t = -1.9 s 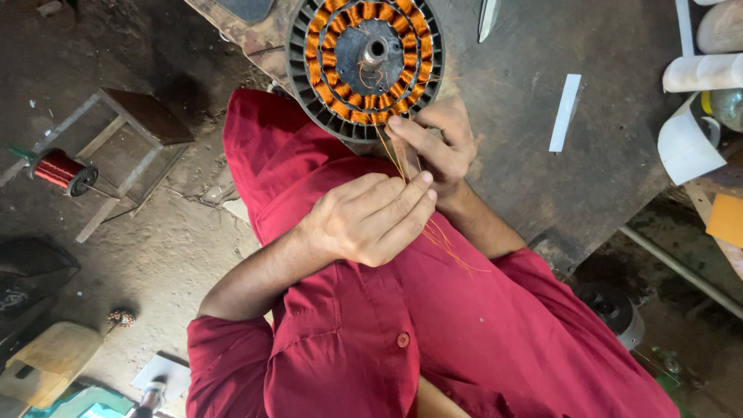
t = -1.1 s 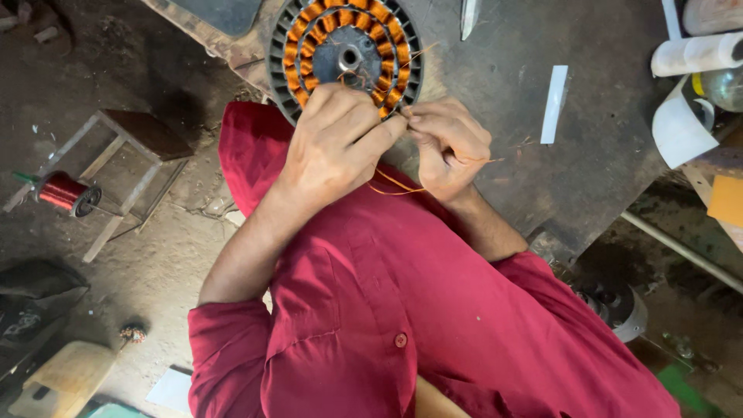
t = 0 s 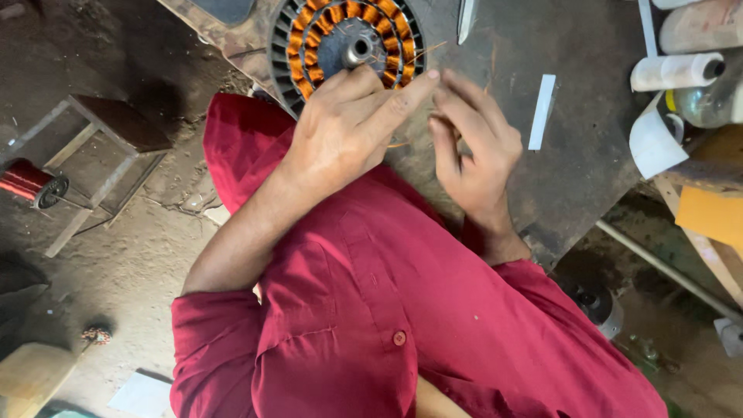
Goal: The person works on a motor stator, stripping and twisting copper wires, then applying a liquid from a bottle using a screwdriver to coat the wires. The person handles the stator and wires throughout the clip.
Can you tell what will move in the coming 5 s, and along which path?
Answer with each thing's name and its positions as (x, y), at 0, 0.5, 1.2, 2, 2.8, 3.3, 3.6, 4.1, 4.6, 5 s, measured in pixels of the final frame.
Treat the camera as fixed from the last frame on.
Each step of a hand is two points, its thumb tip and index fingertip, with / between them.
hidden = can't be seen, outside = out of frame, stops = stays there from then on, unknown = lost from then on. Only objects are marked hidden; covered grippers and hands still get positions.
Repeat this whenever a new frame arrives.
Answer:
thin copper wire leads: (397, 144) (396, 175) (389, 196) (401, 170) (404, 178) (406, 182) (429, 157) (445, 143) (432, 142) (406, 145)
small dark scraping blade: hidden hidden hidden (442, 135) (451, 130) (452, 139) (499, 162) (504, 170) (497, 145) (420, 108)
left hand: (392, 115)/(427, 76) (399, 113)/(432, 73) (388, 114)/(427, 79) (398, 113)/(430, 79) (397, 119)/(434, 81) (398, 120)/(435, 82) (406, 122)/(446, 86) (417, 121)/(452, 90) (396, 107)/(441, 67) (393, 99)/(435, 53)
right hand: (431, 128)/(434, 112) (419, 118)/(438, 96) (380, 211)/(374, 206) (420, 118)/(425, 113) (429, 119)/(433, 119) (437, 127)/(442, 123) (467, 148)/(474, 138) (470, 155)/(480, 148) (468, 134)/(475, 126) (414, 113)/(421, 96)

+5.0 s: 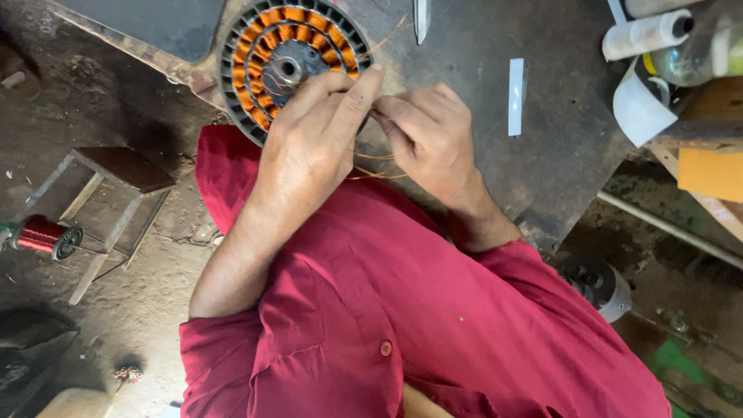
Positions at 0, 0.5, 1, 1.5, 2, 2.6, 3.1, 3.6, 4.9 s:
thin copper wire leads: (371, 157) (373, 181) (387, 177) (418, 169) (434, 163) (447, 158) (371, 222) (356, 134) (346, 109)
small dark scraping blade: (381, 116) (407, 138) (424, 124) (467, 184) (471, 181) hidden hidden hidden hidden
left hand: (350, 113)/(376, 62) (355, 115)/(373, 65) (360, 125)/(386, 77) (393, 145)/(420, 109) (432, 178)/(463, 159) (381, 168)/(400, 148) (364, 219)/(379, 202) (330, 140)/(354, 104) (339, 125)/(343, 92)
right hand: (377, 121)/(378, 104) (384, 120)/(379, 116) (397, 122)/(400, 121) (441, 180)/(446, 171) (441, 179)/(453, 173) (509, 204)/(511, 174) (341, 163)/(343, 132) (356, 143)/(348, 131) (355, 134)/(364, 131)

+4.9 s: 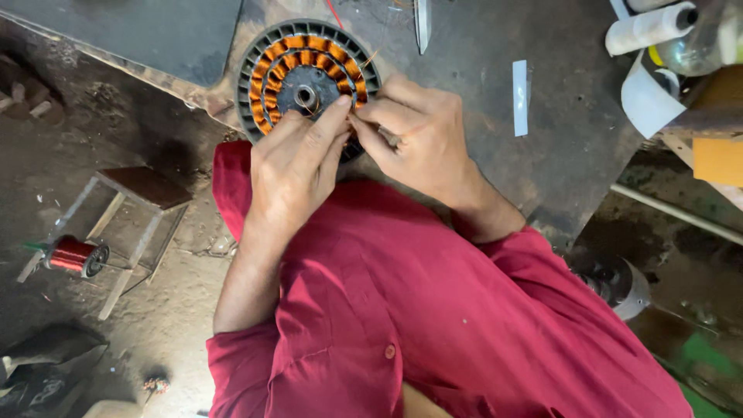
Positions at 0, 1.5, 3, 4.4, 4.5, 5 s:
thin copper wire leads: (352, 116) (358, 145) (379, 225) stops
small dark scraping blade: hidden (431, 170) hidden (417, 105) (411, 106) (410, 97)
left hand: (346, 132)/(348, 100) (402, 202)/(433, 183) (347, 170)/(312, 134) (348, 109)/(377, 52) (346, 106)/(377, 48) (350, 104)/(381, 39)
right hand: (362, 140)/(369, 136) (413, 189)/(424, 186) (646, 147)/(646, 118) (387, 106)/(384, 92) (381, 108)/(380, 96) (384, 97)/(382, 85)

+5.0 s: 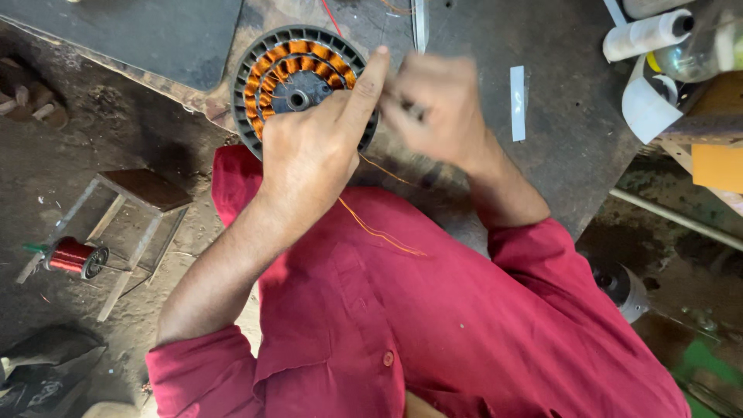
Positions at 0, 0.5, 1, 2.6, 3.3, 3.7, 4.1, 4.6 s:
large stator with copper coils: (302, 98) (302, 96) (304, 105) (312, 91) (308, 95) (307, 81) stops
black spool of red wire: (304, 99) (304, 99) (304, 99) (319, 92) (322, 92) (316, 85) stops
small dark scraping blade: (406, 107) (411, 96) (415, 135) hidden hidden hidden hidden hidden
left hand: (347, 113)/(378, 51) (353, 110)/(383, 48) (365, 120)/(400, 58) (339, 158)/(234, 83) (343, 150)/(299, 116) (348, 178)/(347, 161) (363, 198)/(368, 183) (371, 217)/(388, 207)
right hand: (381, 106)/(379, 95) (392, 115)/(398, 115) (397, 113)/(405, 120) (634, 112)/(668, 91) (336, 197)/(336, 193) (388, 224)/(383, 216) (435, 183)/(416, 163) (356, 155)/(344, 131)

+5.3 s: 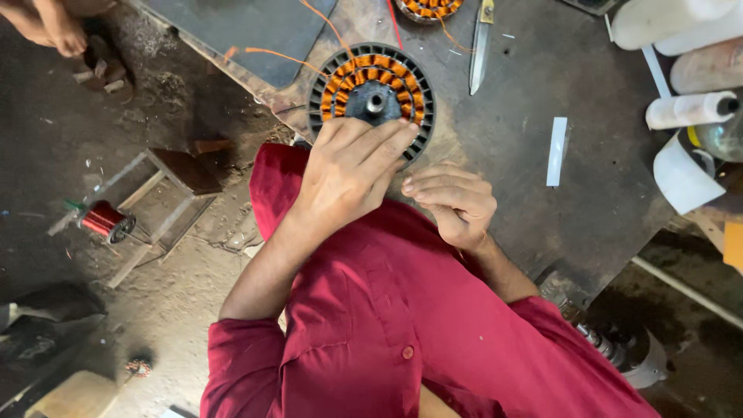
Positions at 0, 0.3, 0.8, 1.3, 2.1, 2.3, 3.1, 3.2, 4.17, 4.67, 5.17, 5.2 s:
large stator with copper coils: (373, 104) (373, 104) (373, 104) (373, 104) (373, 104) (373, 104) (373, 104) (373, 104) (373, 104) (373, 105) (342, 65) (337, 61)
black spool of red wire: (371, 108) (371, 108) (371, 108) (371, 108) (371, 108) (371, 108) (371, 108) (371, 108) (371, 108) (376, 116) (341, 82) (334, 78)
small dark scraping blade: hidden hidden hidden (422, 153) (432, 170) (433, 174) (469, 161) (453, 194) (484, 194) hidden hidden hidden
left hand: (399, 163)/(411, 124) (403, 155)/(422, 121) (407, 139)/(421, 103) (400, 142)/(426, 106) (398, 138)/(424, 102) (399, 141)/(426, 107) (416, 168)/(455, 136) (418, 169)/(459, 139) (427, 188)/(473, 162) (394, 190)/(395, 173) (351, 146)/(357, 136) (350, 142)/(353, 133)
right hand: (420, 194)/(422, 196) (440, 176)/(436, 176) (547, 134)/(554, 123) (421, 149)/(424, 139) (416, 148)/(420, 139) (419, 154)/(423, 144) (439, 169)/(442, 161) (438, 174)/(440, 167) (458, 196)/(463, 190) (395, 179)/(408, 132) (344, 142)/(361, 89) (342, 136)/(364, 79)

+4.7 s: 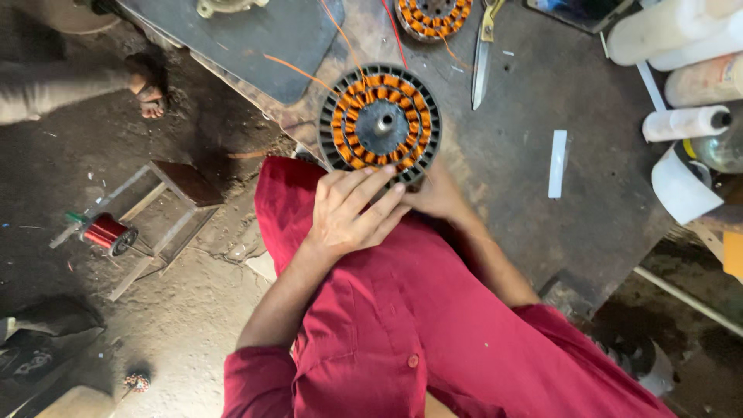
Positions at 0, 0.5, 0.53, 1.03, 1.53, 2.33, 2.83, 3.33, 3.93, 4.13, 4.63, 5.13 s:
large stator with copper coils: (381, 120) (349, 82) (343, 79) (378, 39) stops
black spool of red wire: (380, 128) (347, 94) (341, 91) (338, 68) stops
white plastic bottle: (656, 29) (656, 29) (656, 29) (656, 29) (670, 66) (384, 192) (384, 193) (366, 193) (376, 180) (362, 172) (373, 185) (380, 195)
small bottle cap: hidden hidden hidden hidden hidden (410, 190) (410, 190) (472, 152) hidden hidden hidden hidden
green-handled screwdriver: hidden hidden hidden hidden hidden hidden hidden hidden hidden hidden (461, 232) (669, 349)
left hand: (401, 200)/(403, 184) (357, 157)/(362, 148) (355, 154)/(359, 145) (337, 154)/(336, 146) (368, 193)/(371, 180) (369, 214)/(374, 164) (368, 214)/(373, 164) (361, 216)/(362, 174) (377, 199)/(387, 152) (368, 195)/(383, 147) (380, 205)/(400, 155) (381, 205)/(393, 156)
right hand: (399, 188)/(411, 142) (348, 153)/(365, 102) (346, 147)/(367, 92) unknown

